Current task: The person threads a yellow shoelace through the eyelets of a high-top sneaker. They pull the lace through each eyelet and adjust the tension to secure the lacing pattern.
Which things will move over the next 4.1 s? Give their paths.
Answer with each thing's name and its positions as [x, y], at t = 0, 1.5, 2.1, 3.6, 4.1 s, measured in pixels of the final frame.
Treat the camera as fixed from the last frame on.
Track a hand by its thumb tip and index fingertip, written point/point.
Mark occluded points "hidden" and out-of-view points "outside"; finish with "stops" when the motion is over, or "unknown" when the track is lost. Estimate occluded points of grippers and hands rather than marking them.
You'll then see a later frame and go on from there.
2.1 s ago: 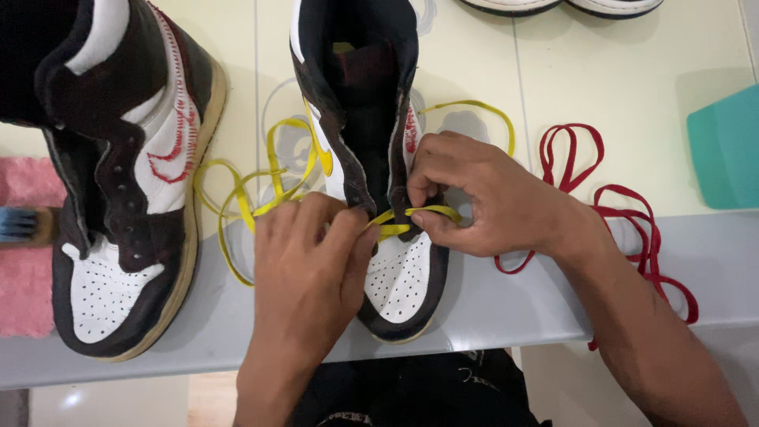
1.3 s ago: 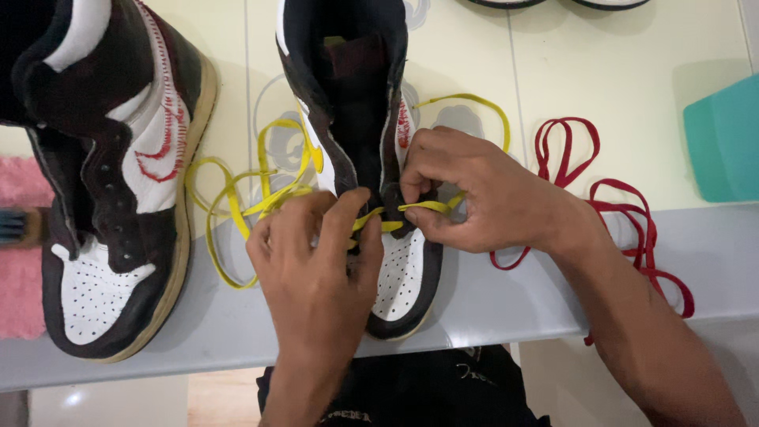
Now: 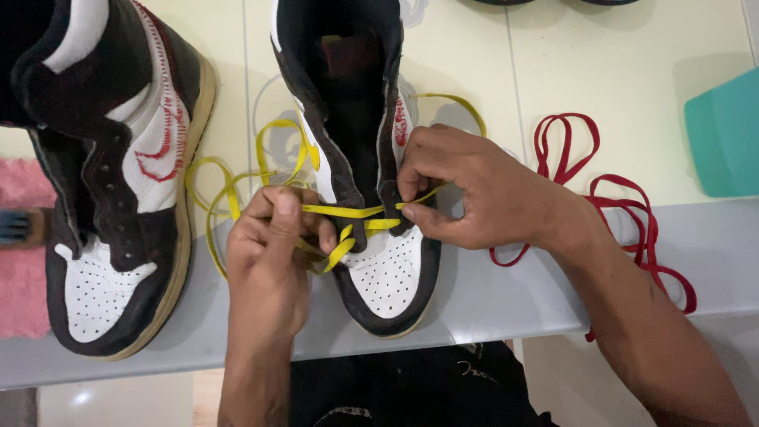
yellow shoelace: [301, 196] [288, 181] [277, 188] [269, 196] [266, 182]
left hand: [288, 197]/[304, 213] [311, 201]/[323, 216] [327, 205]/[334, 224] [366, 221]/[336, 212] [311, 194]/[314, 222]

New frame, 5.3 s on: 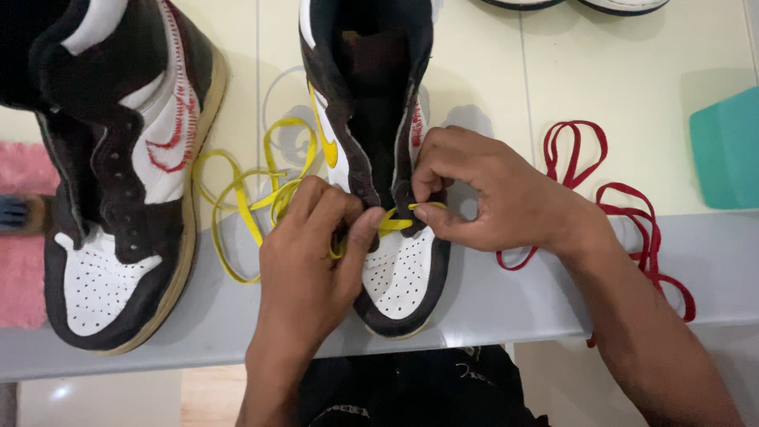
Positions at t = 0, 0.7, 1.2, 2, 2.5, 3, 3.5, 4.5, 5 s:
yellow shoelace: [285, 192] [282, 192] [285, 192] [284, 198] [284, 175] [279, 183] [278, 186] stops
left hand: [375, 212]/[356, 230] [408, 238]/[352, 231] [387, 234]/[358, 235] [372, 250]/[349, 267] [324, 197]/[326, 226] [403, 218]/[349, 211] [338, 200]/[337, 244] [351, 200]/[344, 229] [345, 191]/[339, 229]
right hand: [415, 208]/[426, 206] [417, 207]/[428, 206] [415, 208]/[425, 204] [417, 208]/[427, 205] [418, 210]/[425, 204] [420, 206]/[426, 202] [419, 208]/[427, 204] [415, 210]/[430, 209] [399, 209]/[427, 211]

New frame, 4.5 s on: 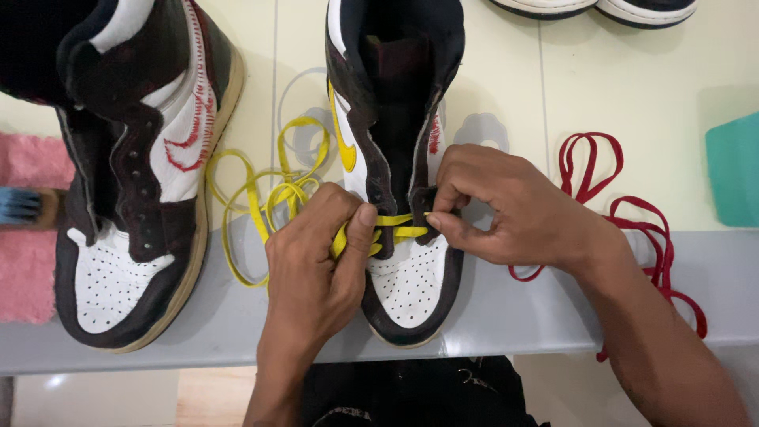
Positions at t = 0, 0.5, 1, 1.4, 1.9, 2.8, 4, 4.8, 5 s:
yellow shoelace: [289, 195] [290, 194] [286, 193] [271, 198] [282, 202] [283, 205] [271, 200] stops
left hand: [367, 208]/[358, 237] [360, 198]/[353, 236] [353, 200]/[345, 235] [350, 204]/[343, 238] [363, 223]/[367, 249] [346, 217]/[360, 248] [298, 194]/[315, 228] [391, 277]/[369, 276] [383, 260]/[365, 257]
right hand: [430, 219]/[444, 218] [414, 218]/[442, 221] [437, 214]/[440, 212] [418, 219]/[436, 208] [432, 214]/[400, 162] [431, 211]/[420, 183] [444, 211]/[435, 197] [408, 244]/[409, 232] [413, 242]/[420, 244]

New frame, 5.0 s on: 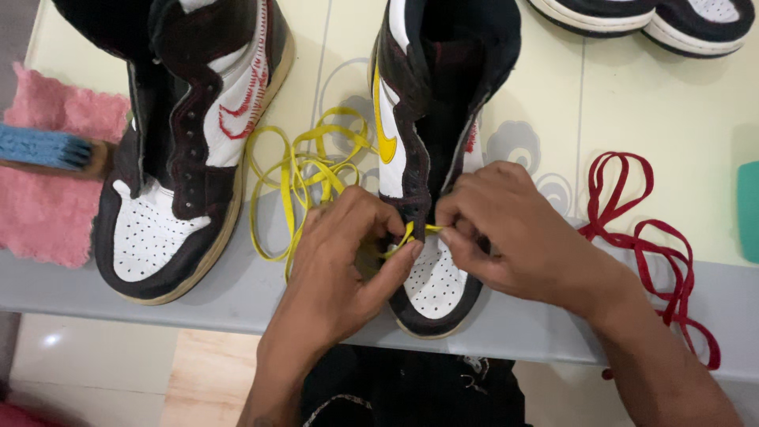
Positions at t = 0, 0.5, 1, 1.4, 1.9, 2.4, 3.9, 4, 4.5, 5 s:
left hand: [414, 246]/[397, 240] [395, 220]/[388, 228] [416, 239]/[399, 236] [413, 234]/[404, 234] [390, 213]/[384, 218] [397, 226]/[393, 227] [408, 232]/[399, 229] [406, 231]/[397, 230] [403, 224]/[395, 227] [396, 211]/[393, 217]
right hand: [443, 234]/[450, 237] [438, 238]/[454, 246] [446, 242]/[464, 241] [451, 238]/[457, 236] [424, 233]/[435, 234] [431, 243]/[439, 239] [473, 225]/[481, 238] [478, 231]/[484, 236] [443, 250]/[444, 237] [435, 227]/[443, 226]

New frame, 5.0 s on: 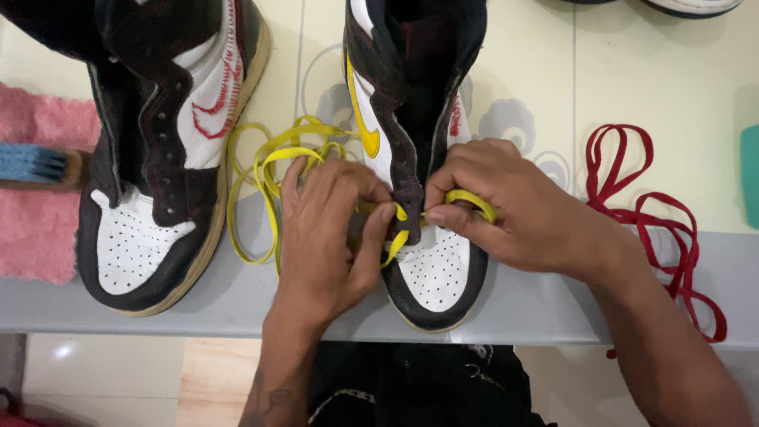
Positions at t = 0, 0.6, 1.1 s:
left hand: [386, 203]/[383, 209] [389, 221]/[386, 216] [399, 230]/[393, 222]
right hand: [428, 217]/[436, 215] [435, 244]/[429, 206] [465, 222]/[473, 227]

